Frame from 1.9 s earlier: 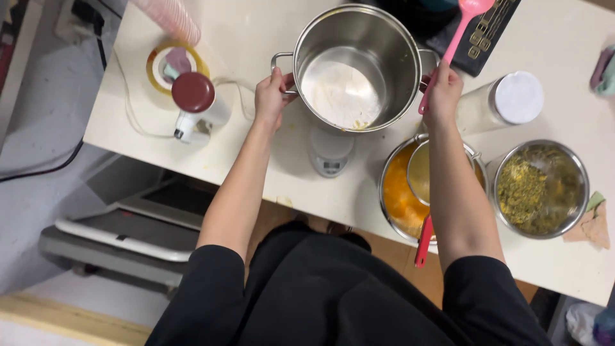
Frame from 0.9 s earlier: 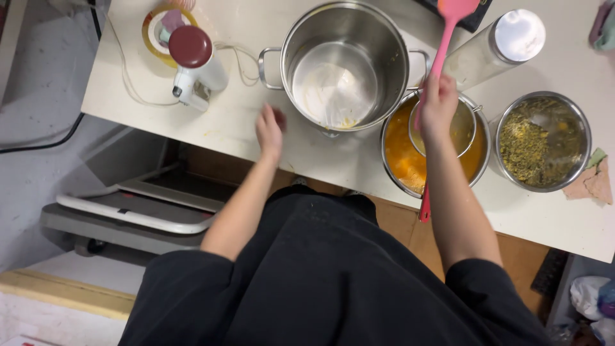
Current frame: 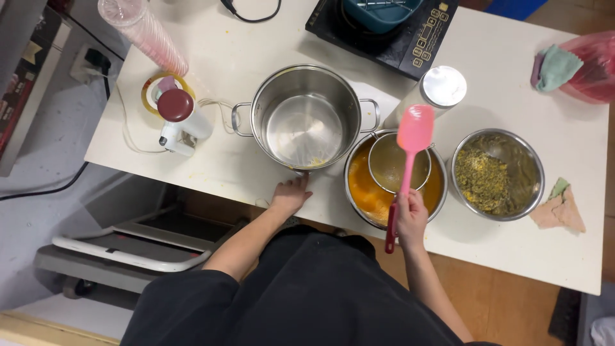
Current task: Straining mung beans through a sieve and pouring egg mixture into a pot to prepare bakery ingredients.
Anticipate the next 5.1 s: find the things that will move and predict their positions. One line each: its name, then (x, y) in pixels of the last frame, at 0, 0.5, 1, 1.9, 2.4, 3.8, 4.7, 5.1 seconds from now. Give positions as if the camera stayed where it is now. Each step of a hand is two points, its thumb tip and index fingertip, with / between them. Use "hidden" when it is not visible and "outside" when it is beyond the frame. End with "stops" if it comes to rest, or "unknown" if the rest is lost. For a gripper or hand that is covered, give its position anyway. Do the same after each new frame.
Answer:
steel pot with two handles: (306, 118) (306, 118) (304, 116) (308, 102) (318, 75) (312, 67) stops
pink silicone spatula: (409, 161) (399, 178) (408, 173) (409, 170) (415, 173) (539, 235) outside (558, 103)
steel mixing bowl: (497, 174) (497, 174) (497, 174) (497, 174) (497, 174) (497, 174) (545, 178) (421, 87)
left hand: (309, 195)/(304, 171) (298, 174)/(291, 169) (274, 141)/(278, 148) (257, 149)/(259, 155) (263, 73)/(271, 75) (375, 217)/(377, 215) (405, 191)/(403, 186) (306, 30)/(324, 23)
right hand: (403, 195)/(395, 203) (398, 212)/(391, 218) (405, 207)/(399, 215) (406, 202)/(397, 209) (409, 204)/(401, 212) (503, 235)/(494, 240) (573, 232)/(583, 214) (483, 130)/(489, 95)

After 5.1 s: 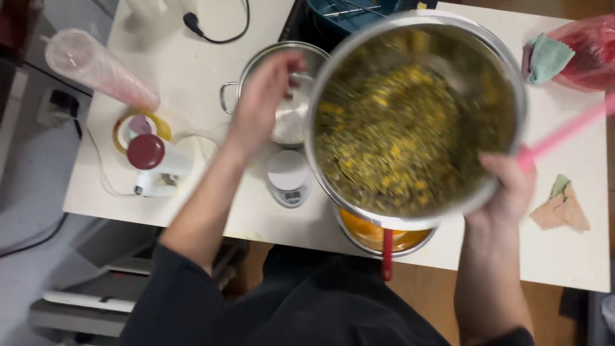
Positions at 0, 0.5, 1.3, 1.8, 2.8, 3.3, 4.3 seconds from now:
pink silicone spatula: (572, 128) outside (340, 20) (327, 7) (343, 31) (342, 42) (336, 73)
steel mixing bowl: (416, 120) (310, 40) (286, 26) (286, 36) outside outside outside
left hand: (281, 72)/(301, 57) outside/(258, 15) outside/(251, 22) outside/(255, 26) outside/(253, 10) outside/(258, 14) outside/(250, 4)
right hand: (488, 158)/(491, 117) (372, 44)/(382, 47) (362, 55)/(367, 57) (360, 43)/(355, 24) (365, 67)/(361, 50) (366, 72)/(368, 59) (358, 100)/(353, 86)

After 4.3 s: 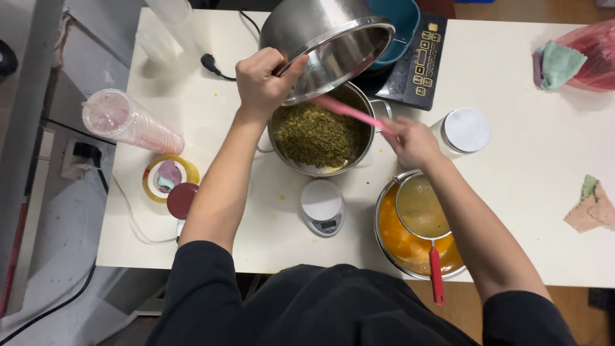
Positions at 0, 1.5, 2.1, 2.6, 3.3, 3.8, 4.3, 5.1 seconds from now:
steel pot with two handles: (320, 127) (320, 127) (320, 127) (320, 127) (320, 127) (320, 127) (278, 136) (242, 129)
pink silicone spatula: (357, 114) (365, 116) (356, 142) (382, 191) (589, 282) (556, 251) (531, 240) (531, 240)
steel mixing bowl: (327, 46) (324, 43) (293, 60) (343, 159) (585, 265) (555, 239) (523, 223) (523, 223)
left hand: (305, 54)/(278, 72) (298, 62)/(272, 84) (275, 68)/(252, 90) (273, 157)/(288, 153) (481, 255)/(483, 257) (243, 143)/(238, 151) (199, 141)/(212, 145) (253, 181)/(252, 177)
right hand: (382, 138)/(375, 125) (388, 145)/(385, 134) (380, 167)/(380, 165) (421, 232)/(428, 187) outside/(582, 298) outside/(572, 261) (563, 318)/(540, 310) (368, 272)/(381, 283)

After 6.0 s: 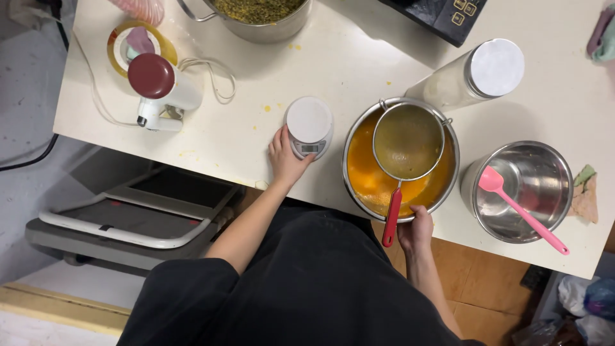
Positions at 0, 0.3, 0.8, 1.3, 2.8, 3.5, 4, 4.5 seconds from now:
pink silicone spatula: (519, 209) (519, 209) (519, 209) (519, 209) (533, 200) (336, 93) stops
steel mixing bowl: (520, 192) (520, 192) (520, 192) (520, 192) (532, 189) (317, 98) stops
steel bowl of orange liquid: (401, 160) (378, 137) (369, 136) (425, 180) (446, 187) stops
mesh sieve with red handle: (408, 141) (382, 118) (371, 115) (442, 163) (449, 172) stops
left hand: (313, 155)/(285, 125) (314, 154)/(287, 125) (312, 152)/(288, 122) (314, 152)/(287, 121) (295, 131)/(281, 117) (267, 94)/(271, 90) (233, 116)/(241, 112) (232, 136)/(246, 134)
right hand: (413, 205)/(409, 192) (404, 184)/(400, 171) (395, 179)/(386, 169) (437, 223)/(434, 214) (544, 260)/(541, 259) (366, 112)/(359, 113) (335, 189)/(334, 179) (319, 181)/(317, 152)

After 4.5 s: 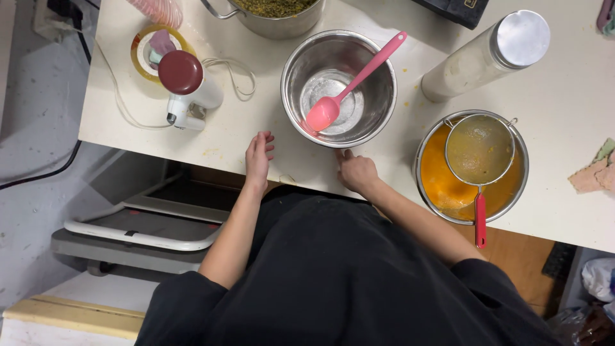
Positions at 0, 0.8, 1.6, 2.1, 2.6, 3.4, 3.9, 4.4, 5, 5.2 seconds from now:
pink silicone spatula: (354, 84) (354, 84) (354, 84) (354, 84) (373, 62) (513, 124) (484, 114) (495, 108) (527, 126) (553, 129)
mesh sieve with red handle: (480, 150) (490, 144) (506, 139) (309, 118) (311, 93) (343, 69) (345, 73) stops
left hand: (259, 134)/(269, 132) (339, 178)/(340, 179) (460, 220)/(455, 212) (358, 175)/(363, 173) (301, 159)/(314, 166) (339, 120)/(347, 124) (350, 126)/(341, 112) (286, 121)/(287, 117) (334, 169)/(325, 158) (341, 170)/(333, 151)
right hand: (343, 173)/(338, 144) (492, 188)/(493, 200) (501, 212)/(502, 209) (417, 126)/(415, 123) (383, 39)/(382, 44) (603, 141)/(584, 148) (571, 124)/(551, 129) (589, 120)/(572, 123) outside/(603, 141) outside

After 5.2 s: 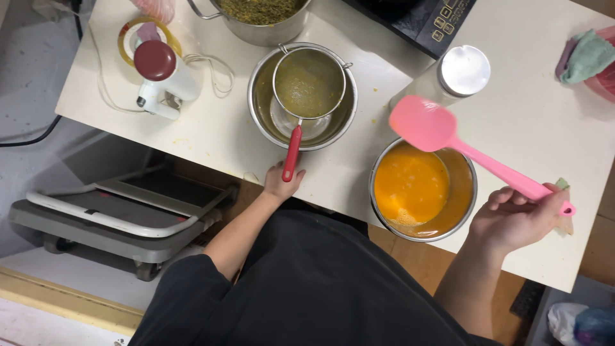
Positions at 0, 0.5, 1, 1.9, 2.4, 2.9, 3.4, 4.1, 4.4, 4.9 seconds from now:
pink silicone spatula: (479, 157) (519, 126) (473, 62) (476, 72) stops
steel bowl of orange liquid: (423, 188) (423, 188) (423, 188) (423, 188) (428, 189) (422, 192) (400, 168) (362, 62) (357, 27) (358, 3)
left hand: (304, 172)/(300, 153) (305, 173)/(298, 155) (306, 187)/(302, 169) (336, 190)/(337, 185) (367, 186)/(364, 185) (285, 168)/(288, 171) (276, 197)/(275, 194) (265, 34)/(273, 26) outside outside
right hand: (571, 199)/(541, 190) (585, 176)/(557, 176) (522, 97)/(505, 97) (507, 187)/(510, 187) (467, 203)/(456, 200) (454, 226)/(450, 221) (440, 232)/(444, 223) (430, 135)/(432, 129) (426, 93)/(425, 83) (426, 40)/(423, 35)

